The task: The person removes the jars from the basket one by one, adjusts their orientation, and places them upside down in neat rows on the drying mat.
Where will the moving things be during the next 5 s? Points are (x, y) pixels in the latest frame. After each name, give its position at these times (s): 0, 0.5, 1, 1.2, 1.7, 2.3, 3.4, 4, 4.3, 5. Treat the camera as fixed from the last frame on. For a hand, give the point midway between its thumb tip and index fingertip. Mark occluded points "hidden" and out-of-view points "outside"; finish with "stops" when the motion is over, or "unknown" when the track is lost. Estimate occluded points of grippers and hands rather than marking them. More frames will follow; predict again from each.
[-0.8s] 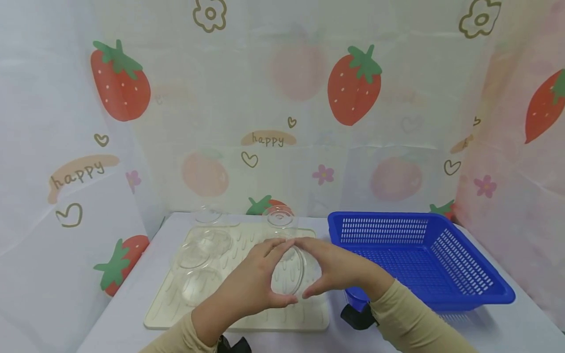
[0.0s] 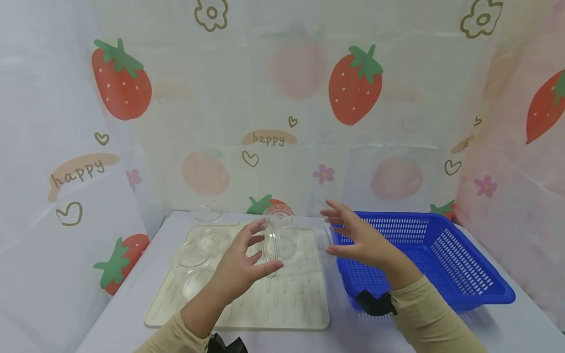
clear plastic jar: (298, 246) (291, 231) (289, 228) (290, 227) (300, 229) (304, 229) (292, 248) (285, 262) (285, 267) hidden
left hand: (272, 236) (258, 224) (259, 227) (261, 229) (270, 233) (271, 242) (260, 291) (257, 302) (257, 302) unknown
right hand: (317, 221) (320, 218) (304, 221) (306, 219) (310, 217) (312, 216) (294, 237) (287, 248) (287, 253) unknown

